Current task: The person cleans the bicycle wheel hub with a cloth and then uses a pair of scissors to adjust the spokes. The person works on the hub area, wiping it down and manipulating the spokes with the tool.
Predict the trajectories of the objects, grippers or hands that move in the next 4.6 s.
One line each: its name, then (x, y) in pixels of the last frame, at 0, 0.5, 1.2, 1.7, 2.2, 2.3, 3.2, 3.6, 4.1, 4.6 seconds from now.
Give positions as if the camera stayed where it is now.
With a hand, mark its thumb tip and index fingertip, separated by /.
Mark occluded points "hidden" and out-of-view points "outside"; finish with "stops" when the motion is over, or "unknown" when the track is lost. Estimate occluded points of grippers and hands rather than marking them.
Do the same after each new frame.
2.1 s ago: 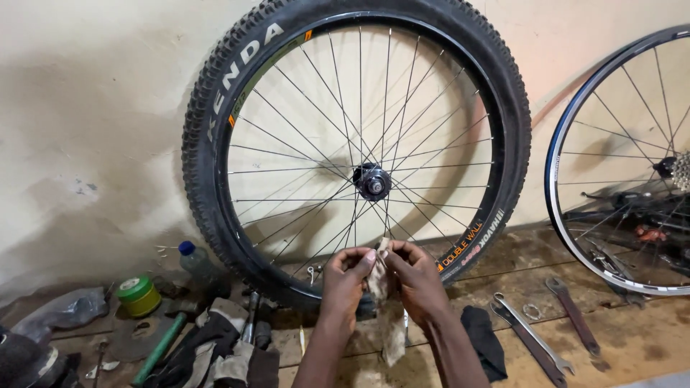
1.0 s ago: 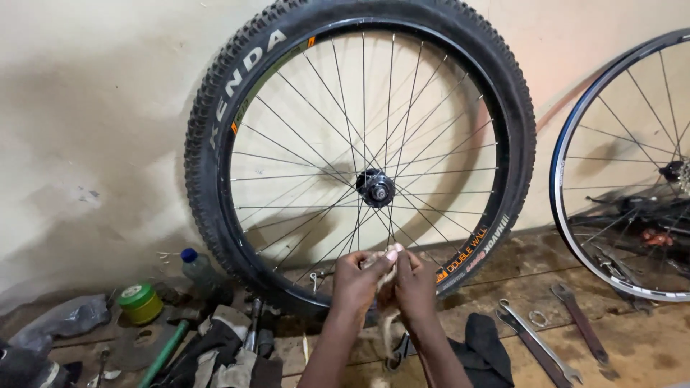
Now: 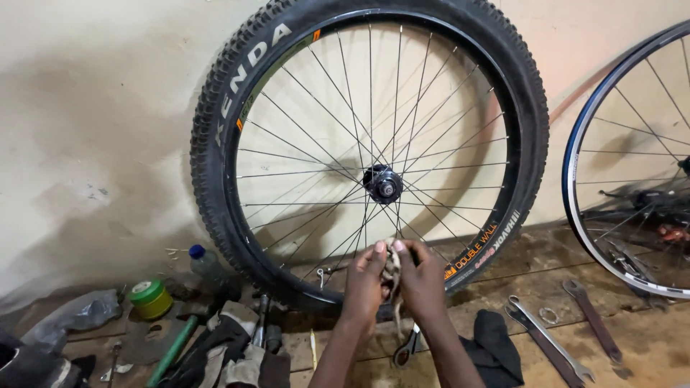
dirty beige cloth: (392, 278) (406, 293) (413, 312) stops
small black hub ring: hidden (397, 253) (388, 223) (387, 182) stops
left hand: (382, 242)/(396, 247) (393, 256)/(402, 246) (386, 225)/(383, 223) (384, 191)/(380, 183) (385, 194)/(380, 186) (385, 195)/(380, 187) (379, 187)/(376, 194) (380, 189)/(378, 191) (377, 193)/(376, 181) (379, 193)/(380, 181)
right hand: (398, 245)/(392, 247) (431, 243)/(416, 248) (394, 231)/(391, 222) (395, 188)/(398, 184) (394, 189)/(396, 183) (394, 188)/(396, 183) (392, 182)/(397, 181) (393, 184)/(393, 181) stops

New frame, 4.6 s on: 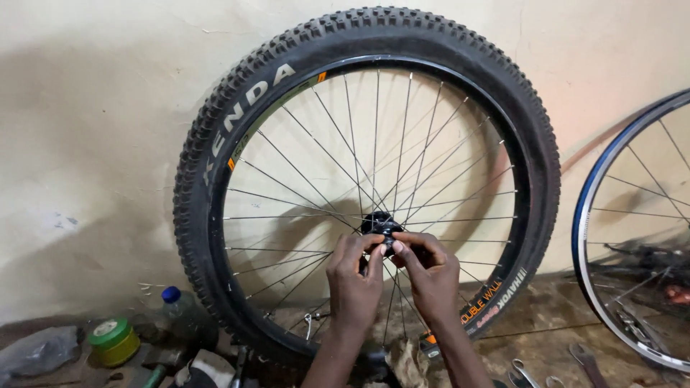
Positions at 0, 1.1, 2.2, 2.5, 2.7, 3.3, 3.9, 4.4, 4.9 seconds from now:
right hand: (397, 244)/(395, 236) (398, 243)/(396, 241) (396, 236)/(396, 232) (396, 236)/(398, 234) (399, 235)/(399, 231) (396, 246)/(397, 238) (389, 256)/(394, 248) (388, 252)/(390, 252) (393, 247)/(394, 249)

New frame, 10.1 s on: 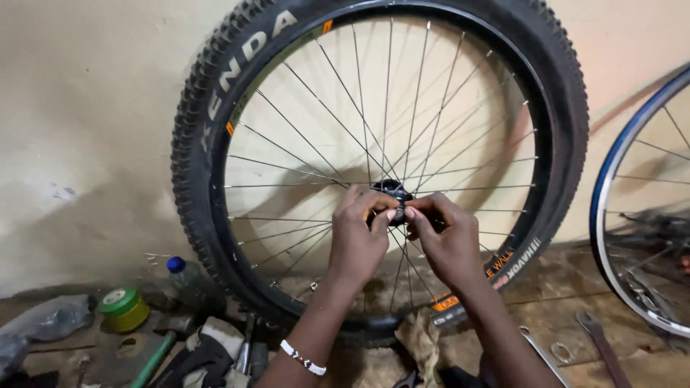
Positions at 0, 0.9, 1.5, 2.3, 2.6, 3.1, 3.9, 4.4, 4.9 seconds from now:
dirty beige cloth: (422, 343) (436, 372) (466, 312) (414, 371) stops
black-handled scissors: (408, 380) (416, 377) (428, 337) (420, 261) (417, 235) (424, 213) (447, 201) (417, 236) (402, 271)
left hand: (388, 215)/(394, 206) (424, 385)/(422, 367) (424, 351)/(422, 332) (389, 248)/(386, 254) (388, 217)/(382, 195) (397, 223)/(387, 193) (396, 217)/(391, 192) (397, 219)/(397, 189) (398, 220)/(395, 205)
right hand: (411, 209)/(408, 205) (428, 346)/(436, 363) (466, 289)/(465, 283) (430, 227)/(412, 223) (416, 231)/(408, 222) (427, 222)/(416, 208) (424, 206)/(421, 216) (413, 229)/(407, 222) (405, 239)/(396, 235)

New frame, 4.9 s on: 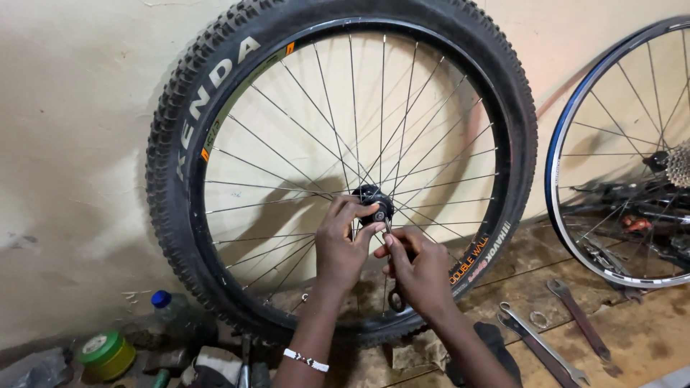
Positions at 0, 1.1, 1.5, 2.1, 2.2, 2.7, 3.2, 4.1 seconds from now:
black-handled scissors: (395, 269) (388, 271) (386, 270) (385, 277) (389, 278) (397, 273) (405, 248) (397, 260)

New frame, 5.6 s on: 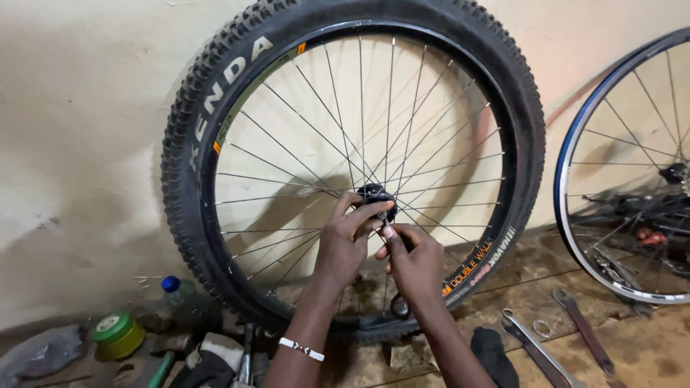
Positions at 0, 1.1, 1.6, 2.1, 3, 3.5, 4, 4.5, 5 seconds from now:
black-handled scissors: (395, 269) (392, 278) (403, 281) (402, 288) (399, 284) (405, 291) (402, 272) (412, 276) (392, 286)
left hand: (380, 221)/(394, 202) (379, 221)/(386, 208) (377, 223)/(387, 210) (382, 228)/(385, 214) (375, 224)/(392, 202) (382, 229)/(389, 208) stops
right hand: (389, 233)/(382, 230) (385, 232)/(376, 233) (386, 228)/(381, 230) (389, 235)/(380, 239) (384, 226)/(377, 232) (396, 235)/(383, 240) (400, 226)/(389, 226) (403, 237)/(402, 230) (387, 236)/(382, 230)

